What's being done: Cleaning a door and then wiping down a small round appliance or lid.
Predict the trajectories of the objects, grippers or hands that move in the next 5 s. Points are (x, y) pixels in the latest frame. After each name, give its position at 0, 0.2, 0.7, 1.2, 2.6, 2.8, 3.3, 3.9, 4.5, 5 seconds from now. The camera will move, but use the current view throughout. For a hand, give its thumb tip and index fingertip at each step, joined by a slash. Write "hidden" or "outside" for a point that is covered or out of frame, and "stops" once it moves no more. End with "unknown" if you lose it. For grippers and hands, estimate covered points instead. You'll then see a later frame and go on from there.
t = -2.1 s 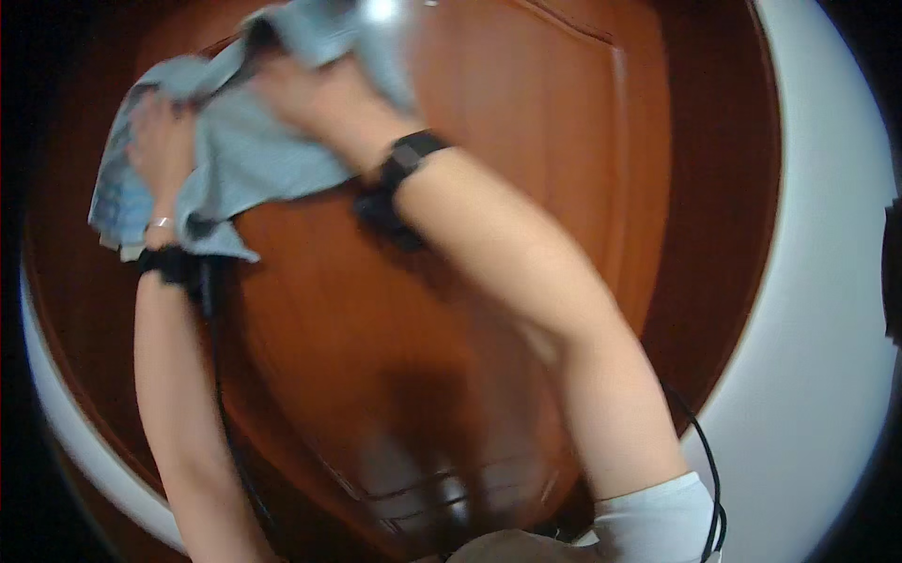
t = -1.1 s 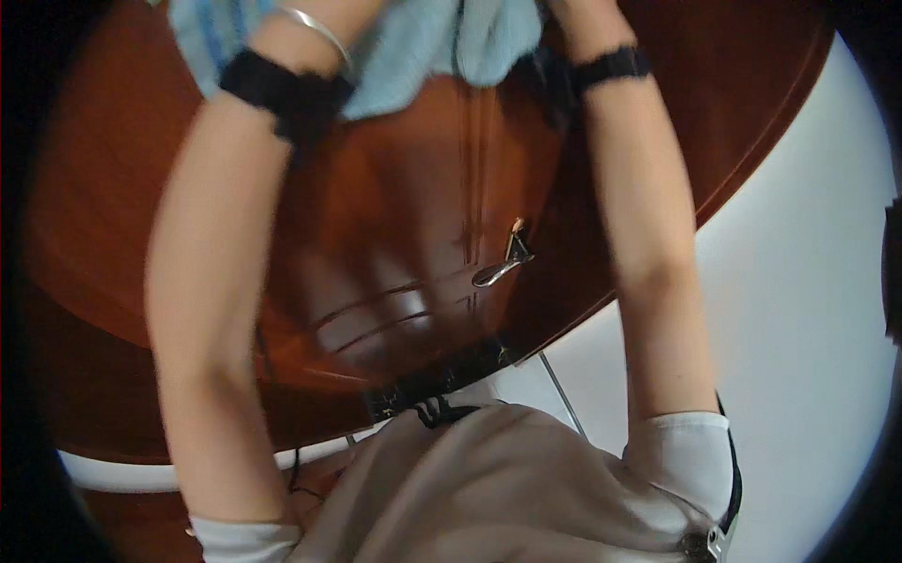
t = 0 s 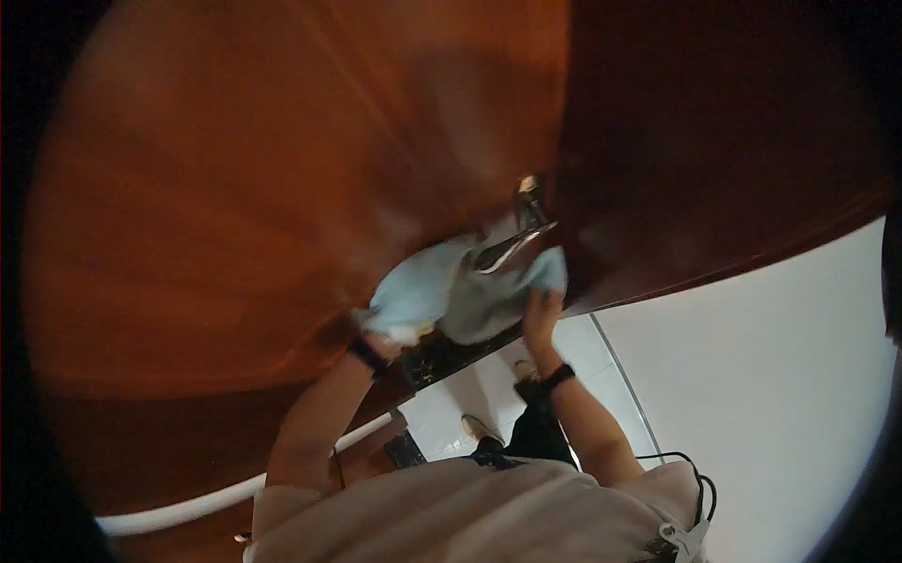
light blue towel: (462, 291) (483, 276) (318, 359) (325, 366) (324, 379) (335, 375) (488, 299) (396, 356) (569, 318) (765, 176)
left hand: (464, 269)/(467, 248) (498, 294)/(505, 270) (303, 362)/(306, 361) (327, 360)/(327, 349) (326, 372)/(336, 362) (337, 370)/(347, 361) (464, 314)/(480, 301) (405, 341)/(416, 330) (585, 327)/(565, 275) (793, 180)/outside
right hand: (530, 286)/(532, 285) (543, 260)/(535, 258) (329, 361)/(334, 353) (337, 371)/(331, 355) (328, 366)/(331, 357) (345, 363)/(348, 355) (495, 287)/(500, 284) (432, 367)/(438, 361) (539, 399)/(548, 400) unknown

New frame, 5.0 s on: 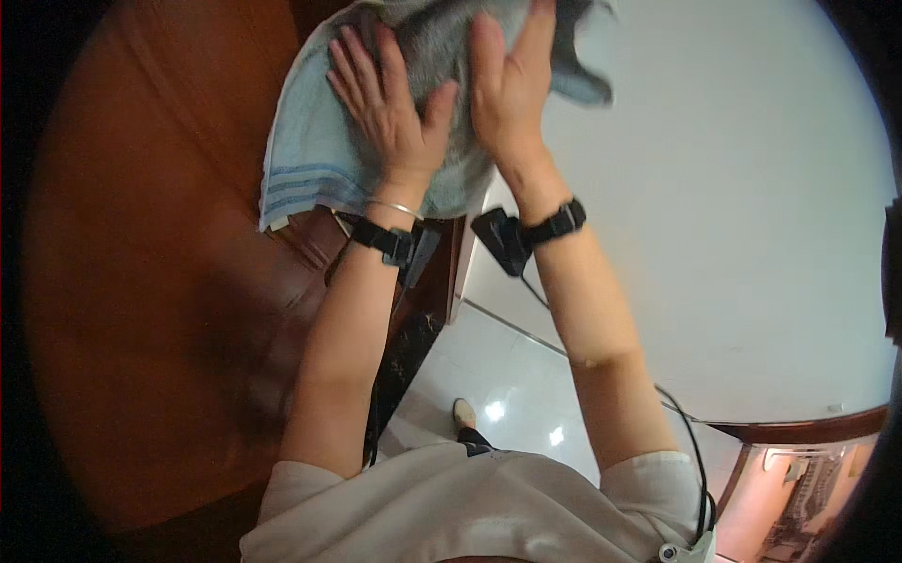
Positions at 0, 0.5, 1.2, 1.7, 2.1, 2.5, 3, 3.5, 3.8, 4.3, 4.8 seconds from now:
light blue towel: (430, 99) (455, 280) (470, 306) (486, 311) (509, 288) (504, 261) (515, 249) (452, 296) (463, 314) (513, 349) (508, 313)
left hand: (452, 90)/(375, 31) (454, 269)/(431, 253) (452, 295)/(457, 291) (465, 296)/(473, 290) (507, 296)/(497, 275) (522, 268)/(504, 232) (497, 232)/(526, 244) (433, 275)/(423, 280) (454, 310)/(441, 296) (495, 339)/(496, 330) (512, 311)/(498, 302)
right hand: (480, 30)/outside (478, 276)/(481, 258) (495, 293)/(490, 290) (494, 295)/(483, 293) (508, 288)/(514, 275) (511, 260)/(551, 232) (529, 256)/(557, 237) (516, 299)/(531, 297) (471, 321)/(479, 315) (527, 343)/(537, 339) (511, 317)/(509, 310)

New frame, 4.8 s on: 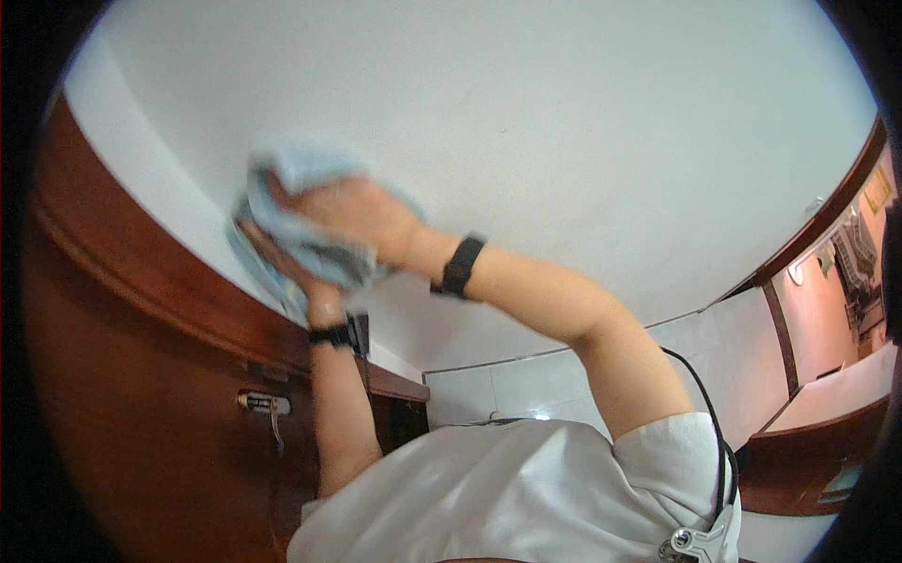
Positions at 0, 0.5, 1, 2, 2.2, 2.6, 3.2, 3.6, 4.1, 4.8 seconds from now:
light blue towel: (313, 225) (364, 288) (557, 177) (689, 139) (666, 224) (492, 310) (584, 198) (737, 185) (652, 280) (754, 158)
left hand: (329, 217)/(259, 210) (395, 262)/(352, 237) (555, 158)/(558, 145) (668, 140)/(684, 115) (662, 239)/(682, 207) (482, 330)/(492, 309) (534, 204)/(519, 197) (748, 192)/(742, 170) (695, 278)/(696, 252) (735, 157)/(740, 121)
right hand: (326, 225)/(300, 207) (403, 283)/(377, 259) (637, 169)/(672, 155) (725, 131)/(735, 115) (678, 205)/(684, 193) (503, 351)/(501, 342) (626, 215)/(626, 203) (735, 187)/(734, 182) (652, 288)/(651, 291) (780, 134)/(781, 124)

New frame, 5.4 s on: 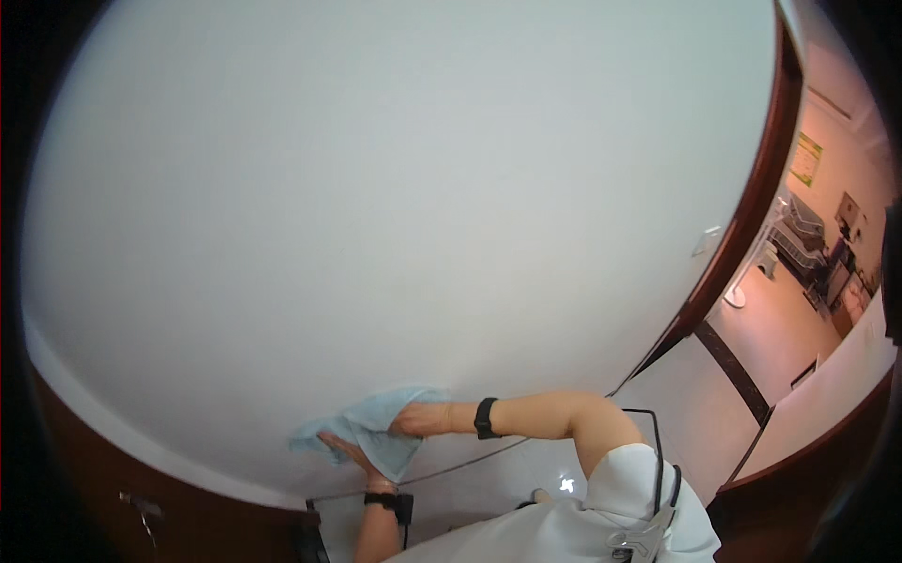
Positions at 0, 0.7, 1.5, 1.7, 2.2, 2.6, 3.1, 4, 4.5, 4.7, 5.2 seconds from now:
light blue towel: (366, 429) (639, 60) outside (283, 109) (416, 406) (583, 309) (683, 184) (663, 269) (617, 311) (633, 312) (735, 250)
left hand: (375, 426)/(335, 415) (641, 20)/outside outside (201, 56)/(185, 35) (388, 411)/(355, 403) (586, 318)/(578, 298) (689, 176)/(698, 149) (664, 283)/(665, 265) (603, 333)/(605, 316) (618, 330)/(622, 314) (740, 261)/(741, 251)
right hand: (394, 430)/(385, 427) (686, 58)/(700, 43) outside outside (468, 394)/(459, 393) (610, 290)/(597, 281) (700, 173)/(719, 151) (673, 255)/(681, 248) (632, 299)/(637, 279) (650, 305)/(653, 289) (731, 222)/(735, 213)

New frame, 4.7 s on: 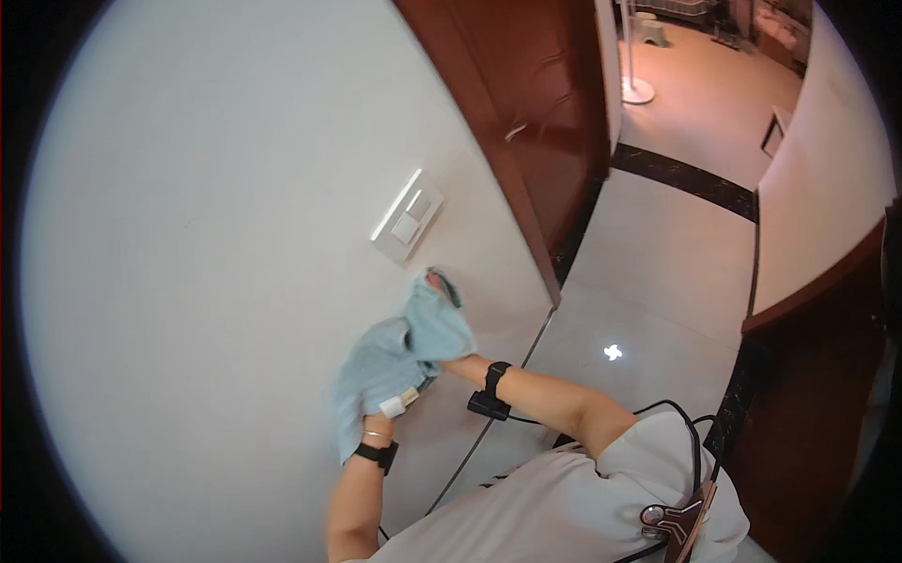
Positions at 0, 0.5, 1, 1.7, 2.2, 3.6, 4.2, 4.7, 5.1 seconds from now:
light blue towel: (402, 352) (500, 148) (470, 111) (447, 65) (502, 179) (541, 289) (505, 95) outside (469, 5)
left hand: (406, 375)/(401, 351) (505, 177)/(496, 158) (494, 150)/(451, 133) (437, 66)/(385, 41) (511, 209)/(476, 196) (525, 306)/(528, 296) (499, 89)/(477, 87) outside outside
right hand: (411, 337)/(406, 309) (480, 94)/(482, 72) (443, 79)/(434, 60) (436, 24)/outside (483, 152)/(470, 128) (531, 283)/(527, 282) (491, 95)/(476, 90) outside (464, 10)/outside

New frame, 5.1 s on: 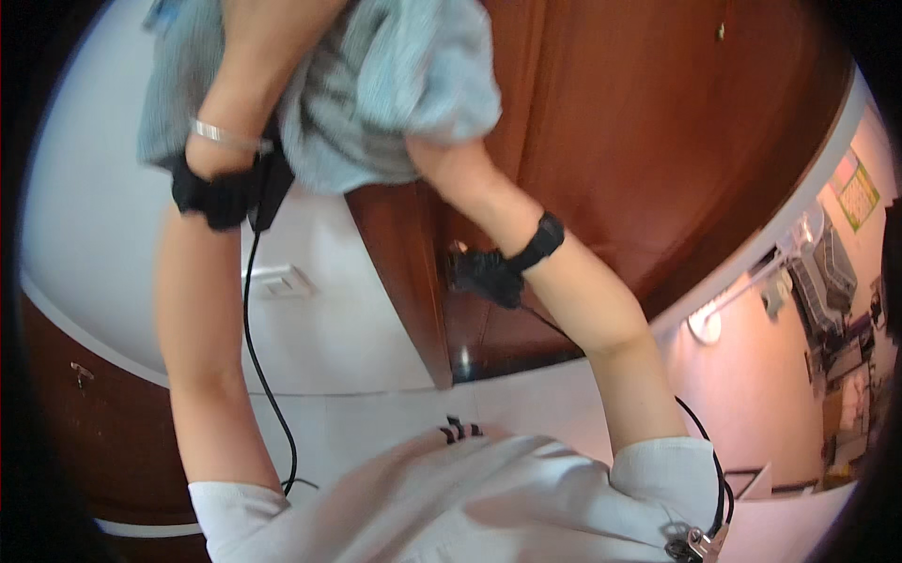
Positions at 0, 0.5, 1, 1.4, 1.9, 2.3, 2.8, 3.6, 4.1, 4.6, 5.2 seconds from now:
light blue towel: (359, 91) (355, 400) (376, 404) (398, 370) (486, 285) (558, 204) (569, 14) (548, 148) outside (716, 112) outside
left hand: outside (335, 368)/(320, 349) (355, 373)/(342, 356) (385, 338)/(373, 316) (509, 291)/(507, 268) (532, 211)/(514, 177) outside (533, 150)/(512, 105) outside (744, 113)/(758, 106) unknown
right hand: (396, 87)/(396, 60) (476, 276)/(477, 276) (477, 302)/(478, 314) (487, 315)/(486, 305) (502, 362)/(495, 370) (601, 189)/(616, 164) outside (557, 163)/(552, 145) outside (736, 112)/(745, 99) unknown

